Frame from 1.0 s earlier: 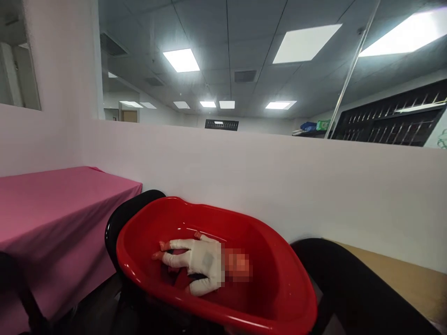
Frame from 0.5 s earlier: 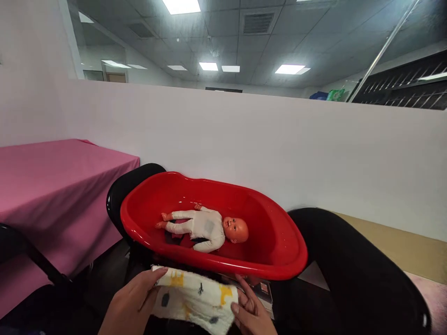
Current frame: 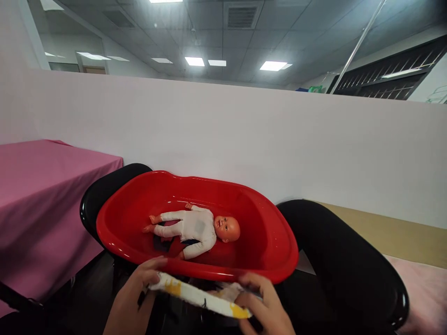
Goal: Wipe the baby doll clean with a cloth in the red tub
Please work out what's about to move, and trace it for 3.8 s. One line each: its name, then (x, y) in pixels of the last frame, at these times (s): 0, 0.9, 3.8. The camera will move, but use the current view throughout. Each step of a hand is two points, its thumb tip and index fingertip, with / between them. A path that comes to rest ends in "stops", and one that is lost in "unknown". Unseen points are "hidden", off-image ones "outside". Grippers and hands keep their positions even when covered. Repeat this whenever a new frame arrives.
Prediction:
white patterned cloth: (201, 298) (226, 202) (220, 214)
left hand: (155, 278)/(159, 280) (218, 223)/(219, 214) (225, 243)/(226, 226)
right hand: (238, 313)/(236, 309) (232, 187)/(229, 195) (219, 207)/(231, 221)

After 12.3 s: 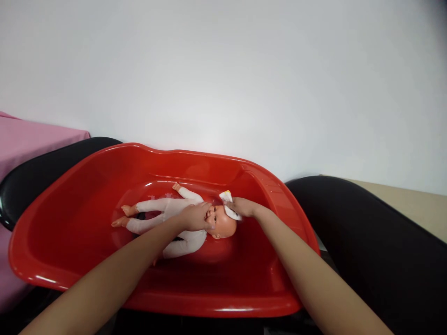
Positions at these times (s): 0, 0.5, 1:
white patterned cloth: (230, 206) (235, 231) (240, 235)
right hand: (221, 202)/(226, 211) (227, 229)/(237, 234) (236, 238)/(234, 236)

